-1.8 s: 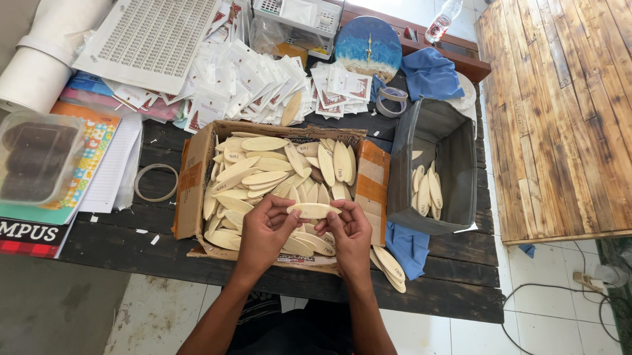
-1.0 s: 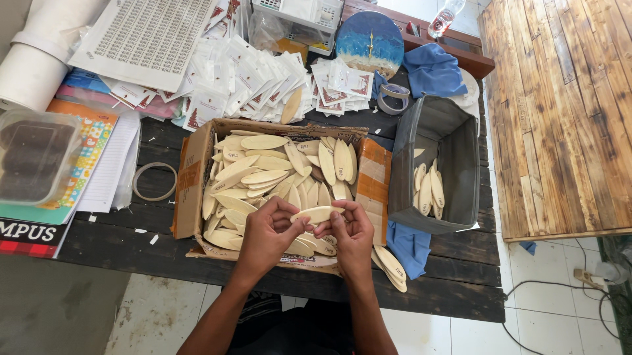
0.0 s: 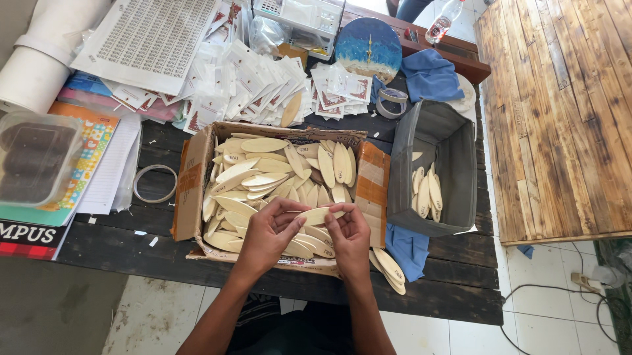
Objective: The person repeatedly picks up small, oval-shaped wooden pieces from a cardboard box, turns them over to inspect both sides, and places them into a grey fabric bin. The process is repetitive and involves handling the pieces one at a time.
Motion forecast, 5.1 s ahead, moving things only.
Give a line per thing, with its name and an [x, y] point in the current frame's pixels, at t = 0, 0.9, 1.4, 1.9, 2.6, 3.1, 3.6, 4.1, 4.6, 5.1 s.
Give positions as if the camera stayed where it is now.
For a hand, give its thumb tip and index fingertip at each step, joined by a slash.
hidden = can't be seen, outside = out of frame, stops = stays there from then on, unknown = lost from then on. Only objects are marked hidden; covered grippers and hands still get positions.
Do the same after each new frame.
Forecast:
left hand: [306, 220]/[305, 206] [306, 222]/[308, 215] [312, 228]/[312, 229] [311, 229]/[311, 229] [312, 230]/[311, 233] [313, 229]/[315, 229] [307, 225]/[308, 223] stops
right hand: [328, 214]/[331, 209] [322, 222]/[326, 199] [324, 222]/[328, 216] [326, 222]/[327, 213] [325, 223]/[328, 216] [324, 221]/[330, 214] [333, 217]/[327, 209] [333, 213]/[327, 205] [319, 224]/[325, 205] [319, 225]/[326, 204]

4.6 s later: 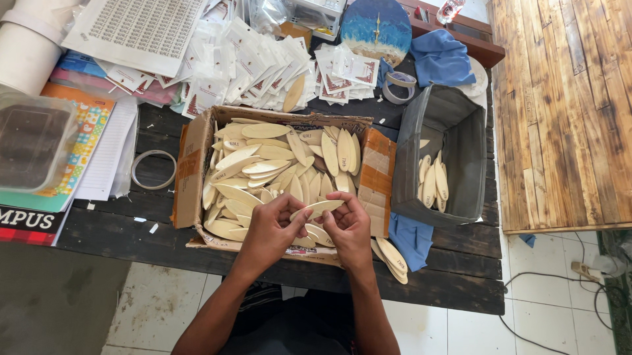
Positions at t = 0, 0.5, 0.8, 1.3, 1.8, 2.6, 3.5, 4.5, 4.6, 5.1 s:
right hand: [322, 215]/[328, 195] [322, 216]/[329, 194] [337, 207]/[330, 192] [347, 206]/[332, 197] [342, 204]/[330, 195] [348, 202]/[332, 200] [349, 199]/[336, 196] [348, 198]/[335, 195] [348, 198]/[335, 195] [340, 202]/[334, 194]

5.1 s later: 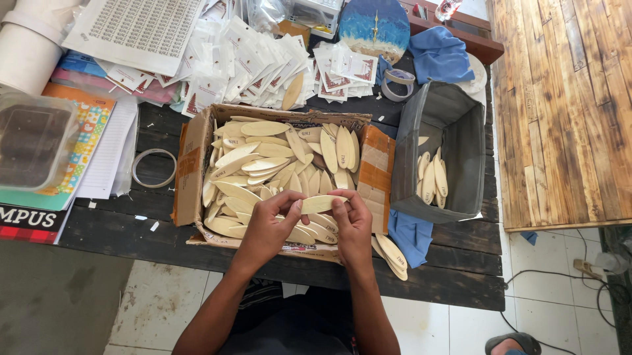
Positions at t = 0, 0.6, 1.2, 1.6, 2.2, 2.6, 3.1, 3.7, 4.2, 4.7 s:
left hand: [301, 204]/[312, 201] [306, 206]/[312, 208] [312, 212]/[318, 207] [313, 214]/[323, 209] [308, 209]/[322, 208] [312, 210]/[321, 209] [309, 207]/[315, 218] [311, 214]/[310, 225] [310, 208]/[314, 225] [311, 212]/[316, 220]
right hand: [338, 198]/[332, 191] [316, 210]/[323, 193] [336, 198]/[329, 196] [322, 206]/[331, 200] [328, 203]/[333, 199] [336, 198]/[330, 196] [324, 204]/[329, 197] [322, 210]/[327, 203] [324, 209]/[327, 196] [315, 212]/[330, 194]

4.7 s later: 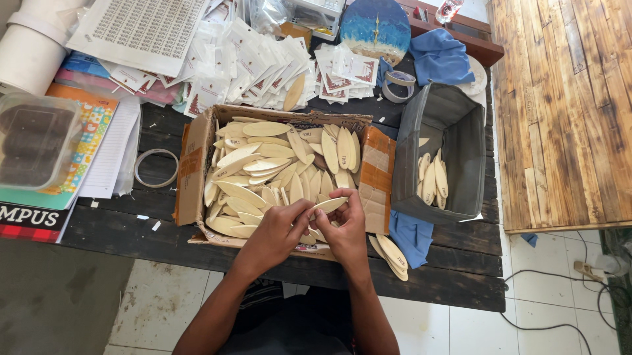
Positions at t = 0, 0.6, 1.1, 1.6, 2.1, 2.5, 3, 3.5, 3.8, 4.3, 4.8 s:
right hand: [316, 212]/[331, 194] [317, 214]/[331, 198] [318, 216]/[329, 197] [317, 211]/[331, 196] [318, 216]/[330, 196] [314, 216]/[330, 190] [314, 218]/[331, 192] [318, 223]/[331, 197] [320, 222]/[332, 196] stops

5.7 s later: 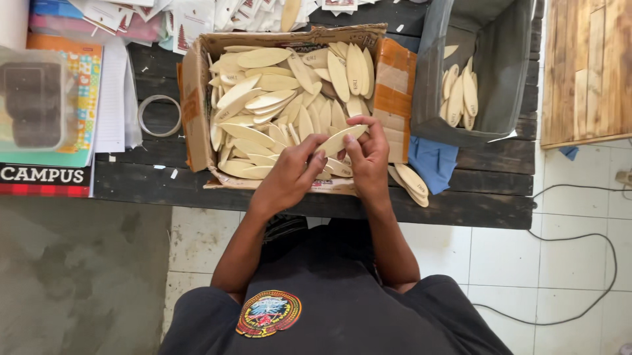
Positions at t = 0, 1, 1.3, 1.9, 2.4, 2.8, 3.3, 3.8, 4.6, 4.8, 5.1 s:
oval wooden piece: [341, 140] [338, 138] [327, 139] [324, 136] [334, 138] [339, 133] [334, 136] [333, 137] [329, 138] [330, 138] [334, 136]
left hand: [321, 154]/[333, 142] [316, 141]/[319, 160] [320, 143]/[317, 150] [305, 138]/[320, 126] [304, 144]/[317, 120] [318, 143]/[326, 136] [318, 144]/[320, 128] [319, 146]/[326, 135] [316, 144]/[322, 140] [317, 144]/[326, 138] [311, 143]/[325, 135]
right hand: [348, 137]/[353, 120] [354, 134]/[353, 123] [346, 133]/[341, 126] [348, 129]/[334, 126] [343, 134]/[347, 120] [354, 132]/[350, 116] [348, 134]/[346, 121] [347, 135]/[344, 122] [340, 136]/[338, 124] [343, 136]/[341, 121] [347, 133]/[345, 119]

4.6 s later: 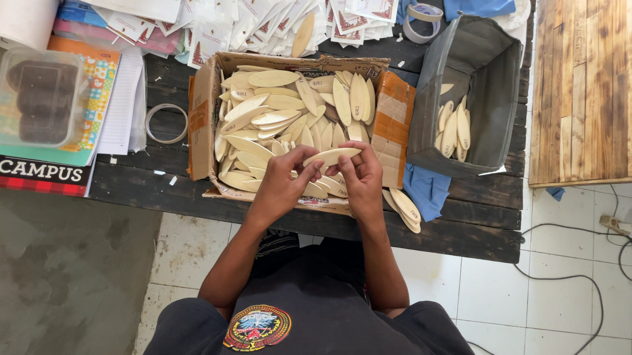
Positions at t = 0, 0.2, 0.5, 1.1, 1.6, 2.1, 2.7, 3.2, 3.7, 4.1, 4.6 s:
oval wooden piece: [332, 157] [333, 157] [337, 155] [335, 155] [334, 155] [335, 155] [336, 155] [321, 150] [391, 137] [485, 108] [466, 118]
left hand: [319, 162]/[325, 158] [320, 162]/[329, 156] [314, 160]/[329, 154] [325, 174]/[326, 146] [326, 164]/[329, 161] [323, 161]/[330, 159] [316, 162]/[330, 160] [296, 144]/[307, 139] [323, 158]/[328, 143] [330, 158]/[337, 147] [328, 156]/[333, 147]
right hand: [342, 157]/[341, 145] [345, 156]/[344, 143] [350, 154]/[349, 141] [347, 155]/[347, 142] [347, 155]/[348, 141] [348, 155]/[351, 140] [348, 154]/[352, 139] [341, 156]/[340, 143] [405, 149]/[410, 135] [479, 120]/[493, 122] [435, 141]/[446, 144]

